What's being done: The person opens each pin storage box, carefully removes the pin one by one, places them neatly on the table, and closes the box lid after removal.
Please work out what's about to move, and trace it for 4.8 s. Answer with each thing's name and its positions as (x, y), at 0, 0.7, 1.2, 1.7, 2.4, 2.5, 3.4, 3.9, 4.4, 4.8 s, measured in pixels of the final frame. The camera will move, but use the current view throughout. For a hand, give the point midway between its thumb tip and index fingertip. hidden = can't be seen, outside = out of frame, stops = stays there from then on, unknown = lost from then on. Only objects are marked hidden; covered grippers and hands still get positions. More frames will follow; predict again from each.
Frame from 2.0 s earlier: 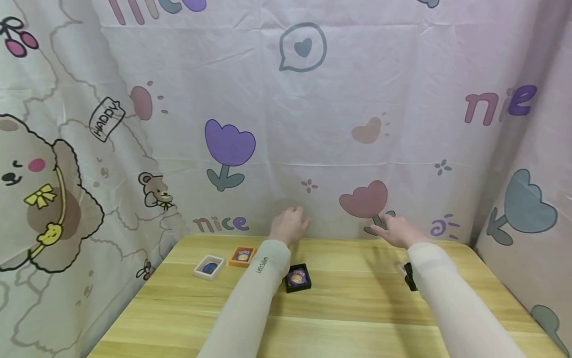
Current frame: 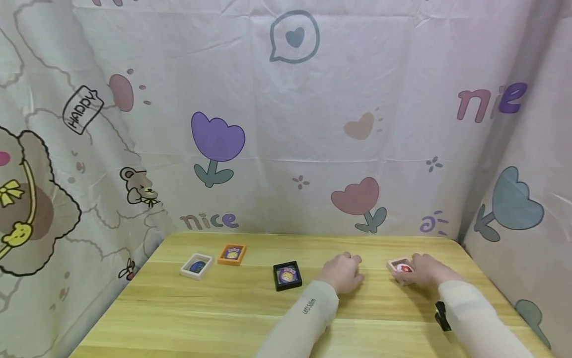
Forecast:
pale pink pin storage box: (403, 268) (404, 268) (401, 271) (391, 272) (381, 272) (380, 272) (365, 275) (354, 282) (346, 293) (343, 297)
round red flower pin: (405, 268) (405, 269) (403, 272) (392, 272) (382, 273) (381, 273) (366, 276) (355, 283) (347, 293) (344, 298)
left hand: (358, 272) (363, 277) (365, 278) (367, 277) (367, 279) (366, 280) (355, 283) (344, 290) (335, 297) (331, 302)
right hand: (402, 273) (400, 277) (398, 278) (388, 277) (376, 278) (375, 278) (359, 280) (346, 288) (339, 298) (335, 305)

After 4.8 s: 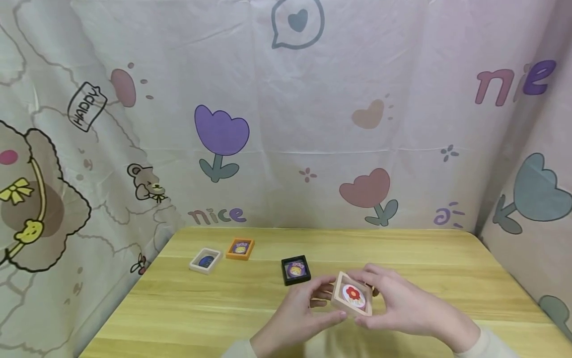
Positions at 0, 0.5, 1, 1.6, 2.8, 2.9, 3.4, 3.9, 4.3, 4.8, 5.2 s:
pale pink pin storage box: (352, 294) (349, 306) (349, 318) (346, 316) (345, 323) (345, 323) (344, 325) (343, 327) (345, 327) (343, 314) (344, 310)
round red flower pin: (353, 295) (349, 306) (350, 319) (347, 316) (347, 324) (347, 324) (346, 326) (346, 328) (350, 328) (345, 312) (345, 306)
left hand: (340, 299) (336, 305) (340, 318) (337, 318) (336, 327) (335, 327) (336, 327) (334, 329) (335, 327) (332, 317) (331, 312)
right hand: (344, 302) (341, 312) (341, 328) (331, 326) (330, 341) (330, 342) (334, 344) (340, 343) (351, 337) (341, 326) (335, 314)

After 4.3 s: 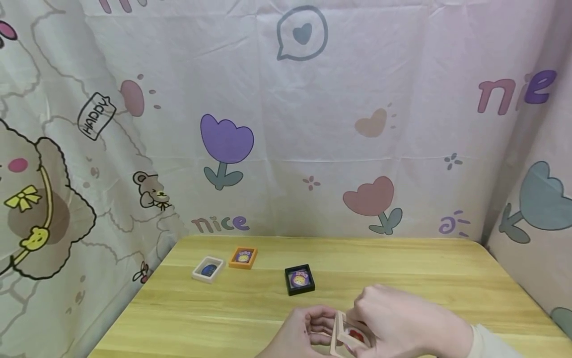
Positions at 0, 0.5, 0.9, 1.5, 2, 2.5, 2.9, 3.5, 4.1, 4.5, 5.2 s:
pale pink pin storage box: (351, 336) (349, 323) (349, 319) (349, 318) (349, 311) (348, 306) (348, 304) (349, 305) (344, 299) stops
round red flower pin: (357, 337) (351, 321) (351, 315) (350, 316) (349, 314) (349, 313) (350, 314) (351, 315) (345, 309) stops
left hand: (340, 337) (337, 326) (336, 321) (335, 320) (334, 317) (334, 317) (334, 318) (332, 314) (325, 307) stops
right hand: (358, 347) (347, 335) (341, 323) (336, 304) (339, 295) (341, 289) (341, 284) (342, 283) (349, 283) (354, 297) (337, 314)

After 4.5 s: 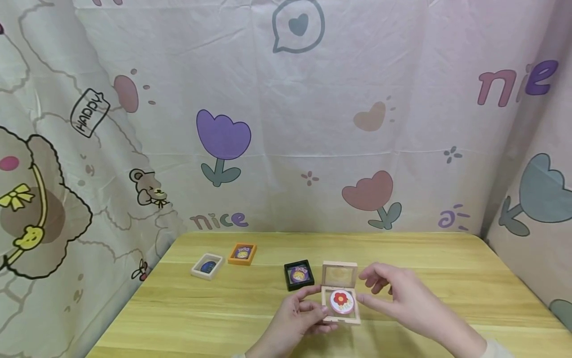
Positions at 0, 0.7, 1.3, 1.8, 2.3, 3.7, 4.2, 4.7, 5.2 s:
round red flower pin: (341, 301) (343, 301) (341, 301) (343, 302) (343, 304) (414, 304) (445, 316) (434, 323) (435, 323)
right hand: (353, 293) (336, 310) (332, 310) (335, 312) (329, 314) (399, 309) (429, 318) (419, 326) (420, 327)

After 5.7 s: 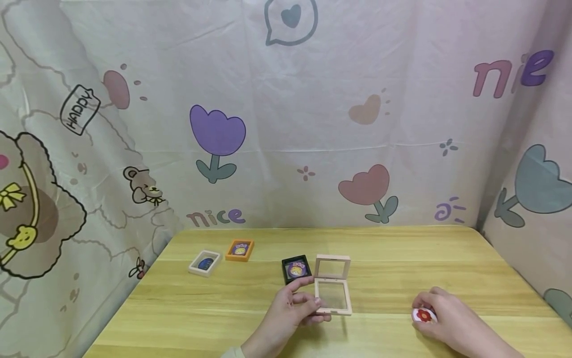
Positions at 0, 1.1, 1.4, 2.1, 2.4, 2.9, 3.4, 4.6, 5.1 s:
pale pink pin storage box: (333, 284) (334, 285) (335, 286) (341, 293) (347, 300) (350, 303) (350, 300) (345, 303) (343, 300)
left hand: (315, 292) (316, 293) (316, 294) (323, 300) (329, 307) (333, 311) (333, 313) (330, 307) (327, 302)
right hand: (412, 321) (410, 321) (408, 317) (384, 288) (368, 284) (358, 283) (359, 281) (348, 310) (348, 300)

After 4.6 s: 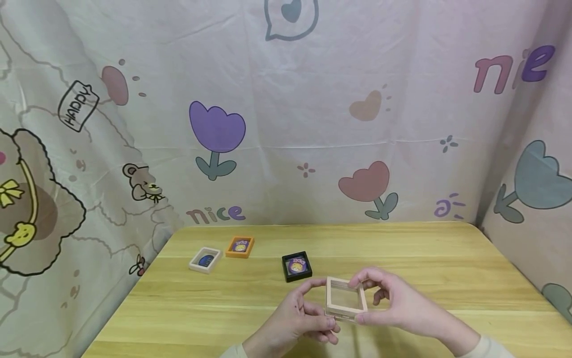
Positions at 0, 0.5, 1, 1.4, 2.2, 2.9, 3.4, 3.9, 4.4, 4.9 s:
pale pink pin storage box: (346, 299) (343, 296) (344, 297) (344, 299) (348, 304) (359, 291) (377, 277) (393, 275) (405, 275) (410, 279)
left hand: (330, 303) (328, 298) (329, 299) (329, 300) (334, 306) (330, 303) (332, 307) (334, 315) stops
right hand: (349, 306) (348, 296) (352, 297) (352, 300) (341, 308) (352, 295) (370, 282) (388, 279) (401, 279) (407, 281)

